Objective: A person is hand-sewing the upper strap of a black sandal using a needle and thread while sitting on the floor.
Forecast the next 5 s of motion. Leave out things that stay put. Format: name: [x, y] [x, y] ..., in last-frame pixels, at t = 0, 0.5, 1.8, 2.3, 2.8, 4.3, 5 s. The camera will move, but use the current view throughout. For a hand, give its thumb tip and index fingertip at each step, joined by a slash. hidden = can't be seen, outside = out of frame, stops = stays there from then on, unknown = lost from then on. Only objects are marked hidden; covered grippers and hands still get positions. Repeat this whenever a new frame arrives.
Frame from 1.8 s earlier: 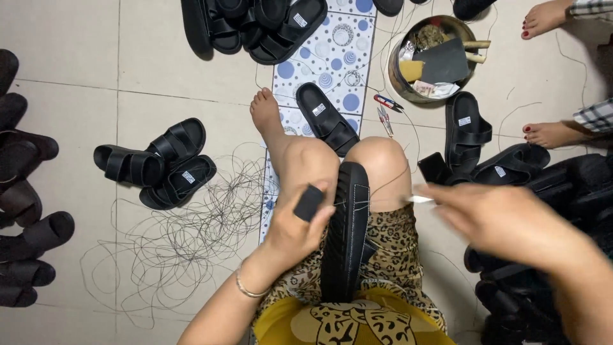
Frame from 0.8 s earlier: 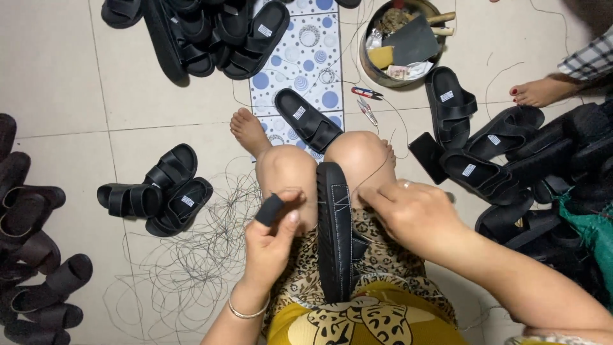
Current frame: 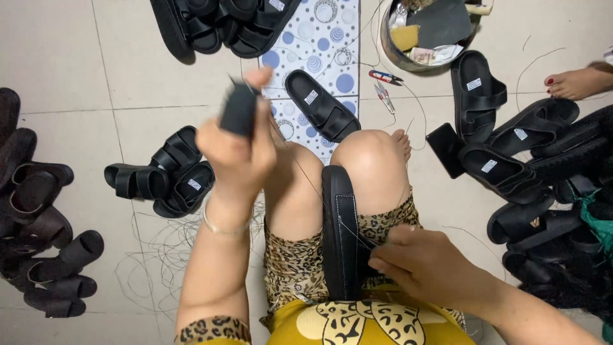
wooden-handled sewing awl: [375, 248] [453, 173] hidden [350, 207] [439, 211] hidden hidden
length of dark sewing thread: [305, 177] [293, 185] hidden hidden [301, 209] [358, 247] [291, 184]
left hand: [265, 100]/[263, 81] [194, 118]/[205, 134] [337, 241]/[326, 174] [298, 235]/[302, 233] [277, 211]/[283, 195] [299, 139]/[297, 153] [237, 150]/[221, 125]
right hand: [377, 264]/[375, 261] [435, 156]/[445, 120] [345, 210]/[342, 197] [358, 216]/[347, 185] [428, 228]/[407, 194] [372, 252]/[375, 252] [400, 197]/[382, 170]

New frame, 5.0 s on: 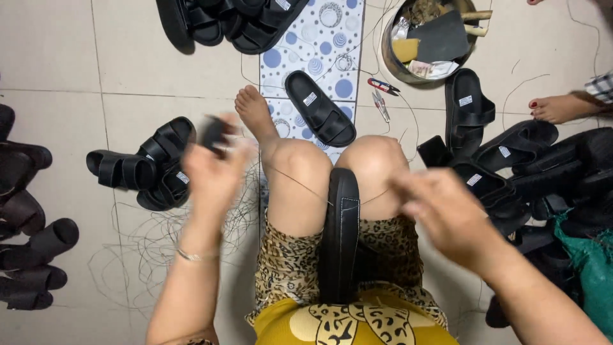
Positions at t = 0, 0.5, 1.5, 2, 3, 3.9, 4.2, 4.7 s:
black sandal with white stitching: [341, 236] [343, 243] [334, 248] [334, 250] [335, 246] [336, 245] stops
wooden-handled sewing awl: hidden hidden [367, 211] [391, 211] [417, 238] hidden hidden hidden
length of dark sewing thread: [302, 185] hidden hidden [370, 212] [372, 209] [364, 208] [363, 213] [382, 190]
left hand: [248, 146]/[235, 121] [338, 243]/[342, 173] [326, 214]/[334, 208] [319, 205]/[310, 190] [325, 226]/[326, 201] [330, 233]/[330, 204] stops
right hand: [408, 205]/[393, 177] [383, 227]/[360, 210] [368, 218]/[363, 195] [396, 220]/[384, 217] [380, 261]/[386, 222] [382, 216]/[377, 199] [373, 219]/[383, 218] [424, 166]/[424, 163]

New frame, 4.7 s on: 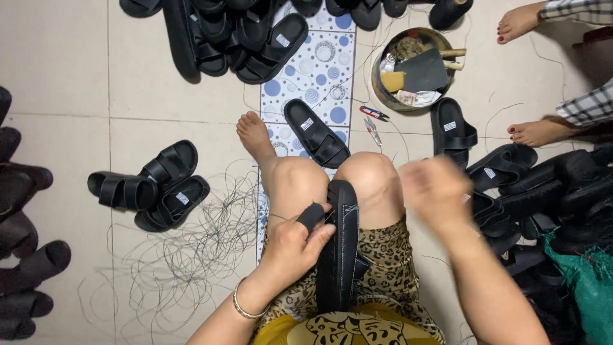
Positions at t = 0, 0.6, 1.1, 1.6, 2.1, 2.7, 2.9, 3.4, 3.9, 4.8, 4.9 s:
wooden-handled sewing awl: hidden hidden [413, 208] hidden hidden hidden hidden hidden [403, 194] [428, 191] [431, 190]
length of dark sewing thread: [375, 195] [357, 228] [305, 173] [296, 165] [298, 166] [303, 175] [299, 176] [305, 190] [313, 205] [365, 196] [371, 195]
left hand: [329, 230]/[329, 209] [313, 140]/[324, 103] [260, 107]/[266, 112] [332, 229]/[332, 173] [337, 235]/[340, 184] [356, 239]/[331, 211] [351, 233]/[325, 213] [331, 208]/[325, 216] [291, 197]/[293, 188] [292, 195]/[314, 185] [304, 192]/[309, 185]
right hand: [412, 173]/[412, 169] [372, 254]/[370, 252] [400, 172]/[397, 192] [378, 220]/[356, 202] [389, 213]/[359, 199] [362, 207]/[359, 200] [352, 207]/[357, 198] [361, 207]/[369, 199] [392, 211]/[380, 205] [363, 204]/[359, 198] [424, 148]/[425, 141]

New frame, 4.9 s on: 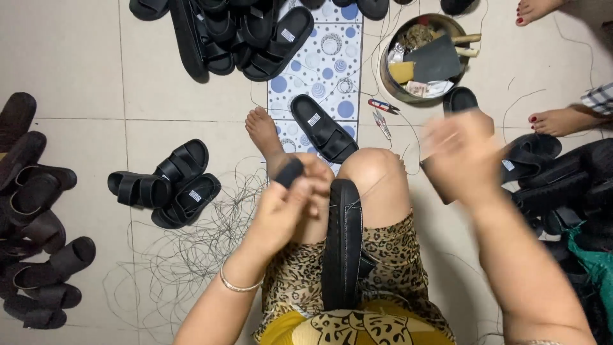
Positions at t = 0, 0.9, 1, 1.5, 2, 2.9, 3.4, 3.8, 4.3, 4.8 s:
wooden-handled sewing awl: [439, 182] hidden hidden hidden hidden [369, 201] [435, 206] [405, 244] [584, 119] hidden
length of dark sewing thread: [374, 187] [319, 178] [313, 173] [389, 183] [392, 178] [391, 166] [391, 202] [315, 198] [389, 184] [323, 168]
left hand: [302, 185]/[309, 176] [284, 78]/[300, 86] [268, 90]/[278, 100] [327, 220]/[329, 173] [340, 232]/[341, 173] [328, 238]/[335, 225] [320, 207]/[320, 184] [291, 188]/[280, 163] [318, 235]/[304, 252] [295, 72]/[307, 60]
right hand: [432, 137]/[434, 130] [386, 184]/[386, 216] [387, 170]/[389, 201] [389, 230]/[365, 204] [387, 221]/[362, 201] [373, 210]/[366, 185] [445, 221]/[425, 192] [387, 251]/[394, 257] [542, 111]/[544, 107] [381, 224]/[372, 234]

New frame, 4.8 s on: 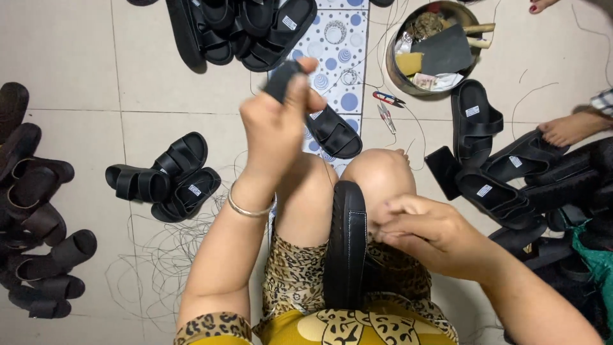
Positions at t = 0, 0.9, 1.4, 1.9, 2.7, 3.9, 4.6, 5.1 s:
black sandal with white stitching: [346, 245] [346, 245] [346, 245] [346, 245] [346, 245] [346, 245] [343, 219] [340, 220]
wooden-handled sewing awl: hidden hidden hidden hidden [420, 150] hidden [401, 184] [407, 186]
silver and red thread snips: [386, 118] [386, 118] [387, 109] [385, 103] [411, 106] [352, 181] [377, 169] [372, 177]
length of dark sewing thread: [328, 172] [374, 171] [376, 162] [376, 162] hidden hidden [320, 162] [315, 174]
left hand: [299, 75]/[312, 62] [216, 186]/[217, 194] [238, 193]/[230, 186] [297, 155]/[289, 137] [369, 181]/[350, 162] [308, 150]/[305, 134] [333, 184]/[318, 194] [290, 168]/[298, 186]
right hand: [387, 234]/[377, 243] [403, 129]/[400, 129] [388, 131]/[391, 119] [389, 124]/[388, 121] [413, 126]/[404, 107] [356, 188]/[361, 173] [371, 176]/[379, 159] [375, 182]/[377, 166]

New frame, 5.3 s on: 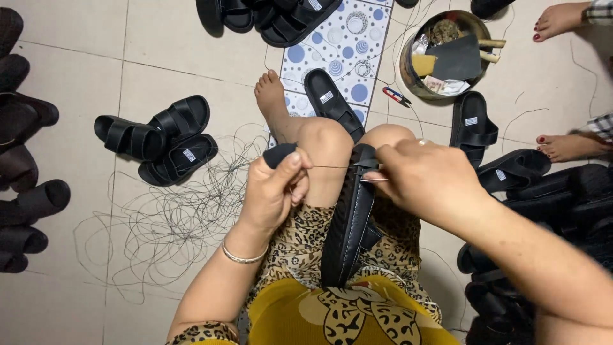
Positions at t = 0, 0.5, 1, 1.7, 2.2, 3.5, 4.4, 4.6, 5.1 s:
black sandal with white stitching: [350, 217] [350, 217] [347, 217] [365, 175] [369, 169] [364, 178] stops
wooden-handled sewing awl: hidden hidden hidden [454, 202] [372, 228] hidden [369, 229] hidden hidden
silver and red thread snips: [372, 172] [416, 137] [439, 119] [425, 119] stops
length of dark sewing thread: [329, 167] [306, 151] [318, 168] [330, 185] [307, 203] hidden hidden hidden hidden
left hand: [296, 154]/[308, 166] [289, 136]/[297, 160] [372, 146]/[343, 141] [341, 239]/[330, 200] [360, 252]/[350, 186] [352, 333]/[369, 300] [337, 228]/[339, 231] [357, 243]/[352, 253] [147, 195]/[149, 180]
right hand: [378, 174]/[388, 160] [384, 152]/[391, 140] [444, 119]/[456, 117] [457, 189]/[455, 163] [400, 243]/[377, 226] [361, 268]/[356, 238] [380, 232]/[381, 216] [393, 240]/[387, 228] [432, 243]/[420, 245]

